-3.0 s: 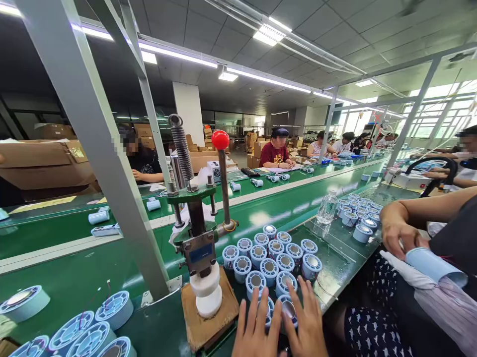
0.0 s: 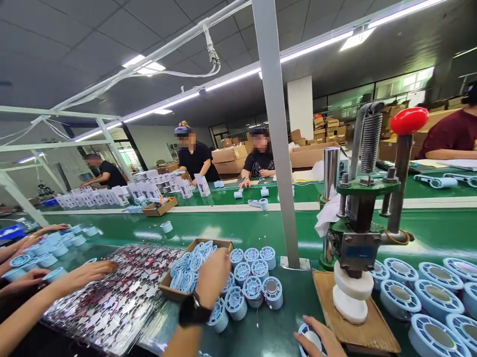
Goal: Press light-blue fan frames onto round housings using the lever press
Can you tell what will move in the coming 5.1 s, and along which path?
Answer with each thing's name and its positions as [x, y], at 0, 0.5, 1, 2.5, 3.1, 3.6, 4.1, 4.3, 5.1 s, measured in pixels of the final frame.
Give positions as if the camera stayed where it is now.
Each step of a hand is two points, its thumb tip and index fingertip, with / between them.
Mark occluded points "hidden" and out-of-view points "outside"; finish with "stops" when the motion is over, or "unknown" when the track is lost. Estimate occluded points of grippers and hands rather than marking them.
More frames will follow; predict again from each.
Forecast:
press lever with red knob: [402, 164] [402, 164] [402, 164] [402, 164] [398, 166] [407, 163] [419, 159] [407, 160] [407, 160]
round light-blue housing: hidden hidden hidden [338, 340] [354, 291] [349, 291] [352, 293] [352, 293] [432, 343]
round light-blue housing: [273, 292] [273, 292] [273, 292] [273, 292] [273, 292] [273, 292] [273, 292] [277, 287] [305, 301]
light-blue fan frame ring: hidden [192, 257] [281, 335] [335, 337] hidden hidden hidden hidden hidden
left hand: [227, 260]/[231, 259] [200, 255]/[198, 253] [264, 302]/[267, 302] [335, 339]/[321, 301] [365, 300]/[348, 264] [359, 305]/[334, 259] [308, 295]/[310, 267] [268, 286]/[284, 273] [198, 259]/[204, 252]

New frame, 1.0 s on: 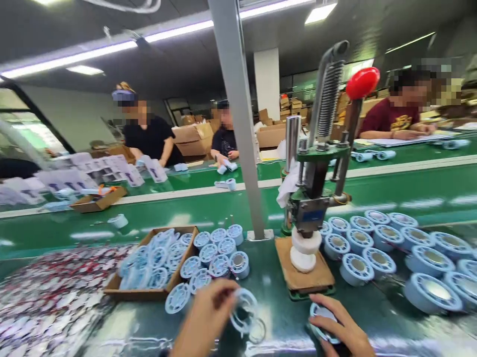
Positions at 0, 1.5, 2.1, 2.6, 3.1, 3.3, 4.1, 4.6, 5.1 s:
press lever with red knob: [352, 124] [352, 124] [345, 139] [352, 134] [363, 127] [354, 128] stops
round light-blue housing: hidden [293, 298] [307, 255] [303, 255] [305, 257] [305, 257] [356, 279] [397, 298] [397, 298]
round light-blue housing: [239, 265] [239, 265] [239, 265] [239, 265] [239, 265] [243, 265] [269, 271] [262, 282] [304, 317]
light-blue fan frame ring: [244, 310] [294, 294] hidden hidden hidden hidden hidden [399, 294] [399, 294]
light-blue fan frame ring: hidden hidden hidden hidden hidden hidden hidden [148, 254] [271, 296]
left hand: [229, 283]/[233, 281] [291, 297]/[281, 268] [315, 259]/[303, 233] [310, 264]/[292, 230] [271, 266]/[273, 241] [234, 267]/[250, 251] [152, 256]/[161, 247] [145, 247]/[147, 243] [269, 296]/[279, 283]

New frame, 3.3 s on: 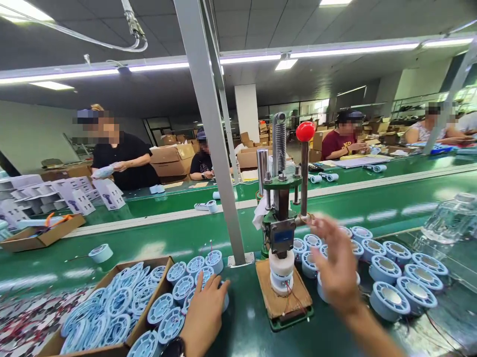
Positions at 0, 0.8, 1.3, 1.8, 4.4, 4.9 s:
press lever with red knob: [305, 164] [305, 164] [305, 164] [305, 164] [305, 164] [351, 209]
round light-blue housing: [282, 282] [327, 299] [361, 312] stops
round light-blue housing: [222, 299] [250, 303] [243, 318] [288, 355] [280, 277] [280, 275]
light-blue fan frame ring: hidden hidden [105, 302] [252, 333] [280, 271] [280, 271]
left hand: [211, 303]/[229, 281] [111, 303]/[123, 290] [103, 292]/[106, 287] [250, 334]/[260, 316] [284, 284]/[275, 255] [283, 285]/[271, 252]

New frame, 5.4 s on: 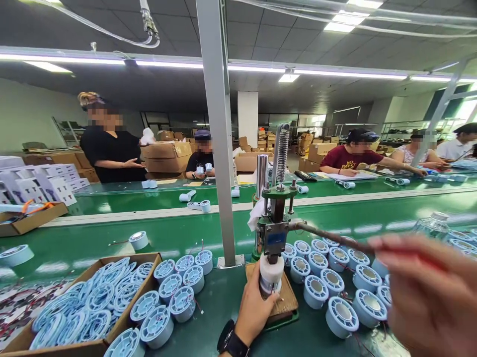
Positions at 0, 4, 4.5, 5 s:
round light-blue housing: [271, 284] [325, 316] stops
round light-blue housing: hidden [256, 351] [251, 338] [246, 325]
light-blue fan frame ring: [271, 279] [327, 311] stops
left hand: [274, 296]/[264, 261] outside/[251, 317] unknown

